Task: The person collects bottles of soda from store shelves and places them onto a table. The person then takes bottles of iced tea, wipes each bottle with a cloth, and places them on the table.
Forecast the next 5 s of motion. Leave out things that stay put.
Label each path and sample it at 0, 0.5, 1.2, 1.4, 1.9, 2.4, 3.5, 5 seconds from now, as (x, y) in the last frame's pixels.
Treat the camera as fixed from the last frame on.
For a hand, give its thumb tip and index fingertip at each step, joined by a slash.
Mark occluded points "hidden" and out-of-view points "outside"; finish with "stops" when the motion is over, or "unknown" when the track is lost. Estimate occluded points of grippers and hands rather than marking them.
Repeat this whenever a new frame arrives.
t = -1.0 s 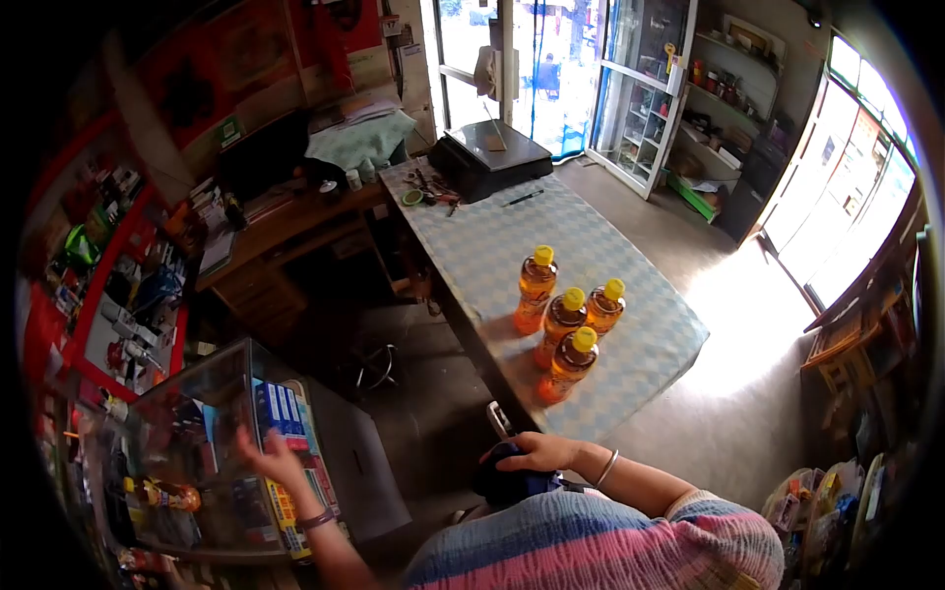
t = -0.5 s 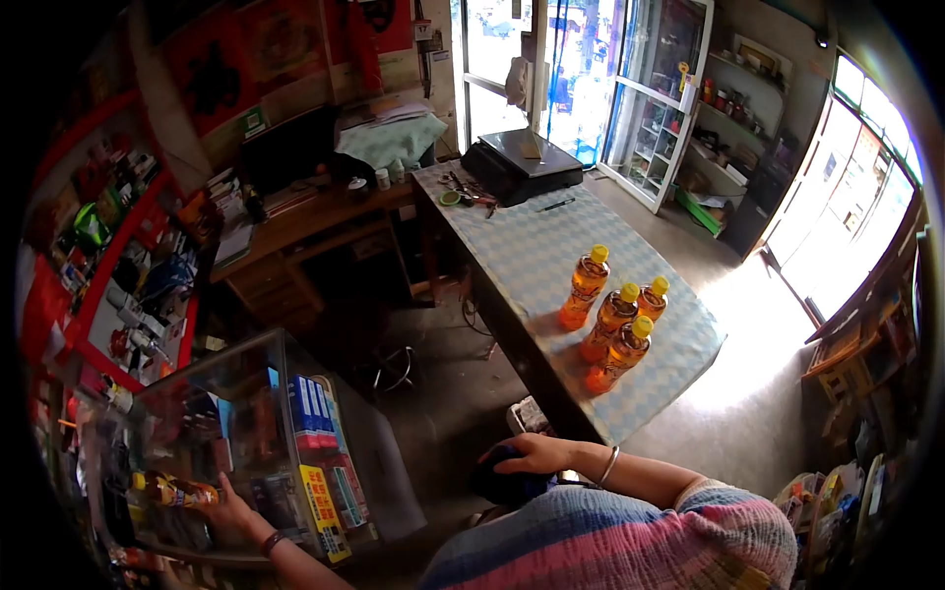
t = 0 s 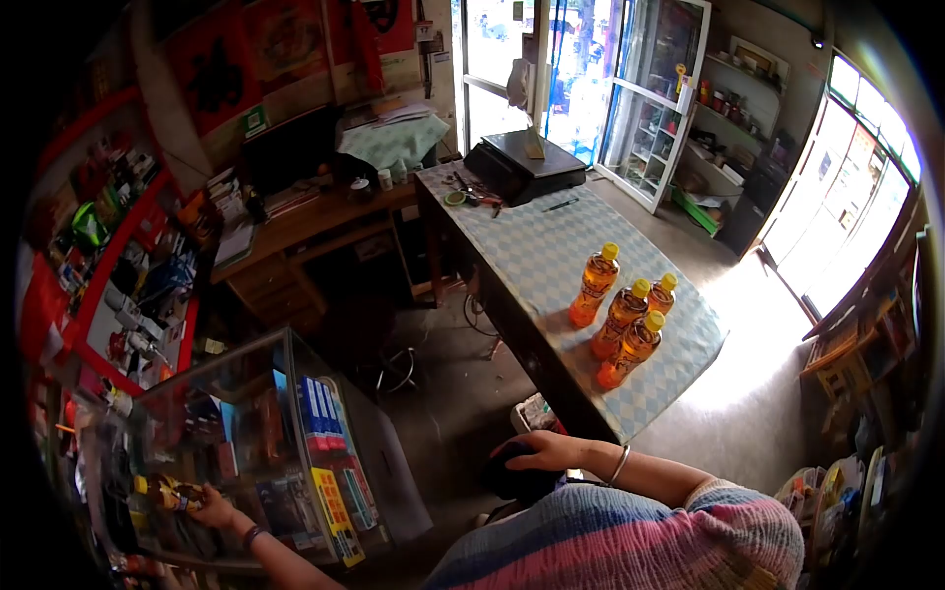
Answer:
iced tea bottle with yellow cap: (174, 494) (236, 481) (636, 408) (665, 386) (611, 370) (617, 369) (588, 368) (573, 413)
dark blue cloth: (517, 472) (509, 447) (579, 341) (588, 330) (581, 321) (569, 346) (575, 372) (547, 410)
left hand: (199, 481)/(184, 499) (265, 486)/(239, 487) (583, 470)/(561, 426) (593, 468)/(594, 424) (558, 427)/(522, 405) (567, 431)/(527, 396) (488, 424)/(496, 398) (520, 451)/(459, 416)
right hand: (508, 467)/(493, 457) (503, 432)/(490, 428) (581, 366)/(557, 342) (591, 323)/(557, 300) (573, 338)/(577, 285) (565, 385)/(536, 348) (551, 417)/(569, 331) (545, 453)/(531, 383)

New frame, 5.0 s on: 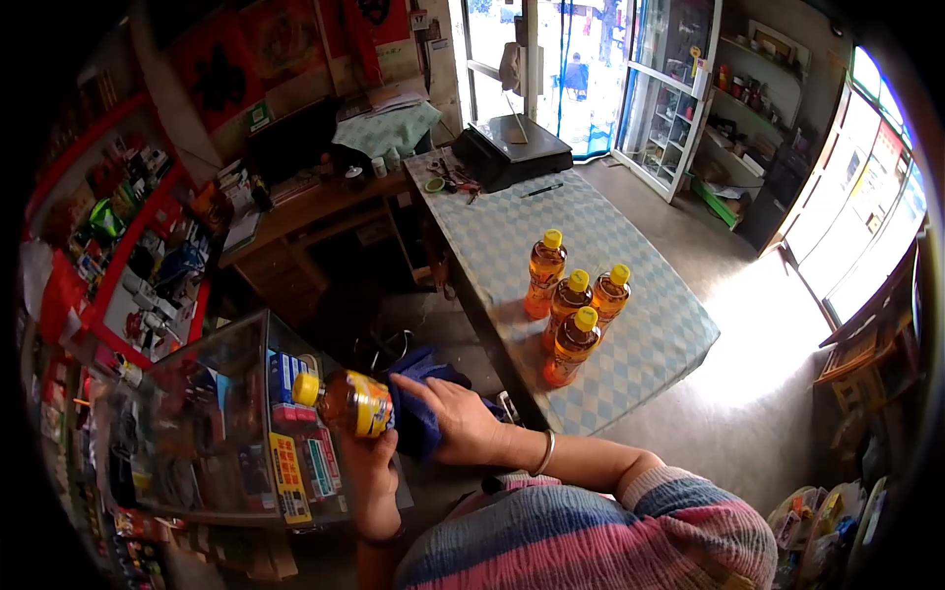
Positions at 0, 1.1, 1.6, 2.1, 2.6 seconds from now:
iced tea bottle with yellow cap: (369, 406) (408, 425) (445, 397) (461, 400) (508, 398)
dark blue cloth: (422, 401) (481, 441) (616, 412) (657, 360) (604, 241)
left hand: (391, 437)/(350, 395) (439, 446)/(385, 398) (469, 413)/(436, 376) (484, 412)/(446, 381) (531, 412)/(495, 382)
right hand: (423, 444)/(401, 373) (459, 431)/(452, 429) (619, 425)/(608, 398) (666, 358)/(660, 332) (616, 240)/(621, 218)

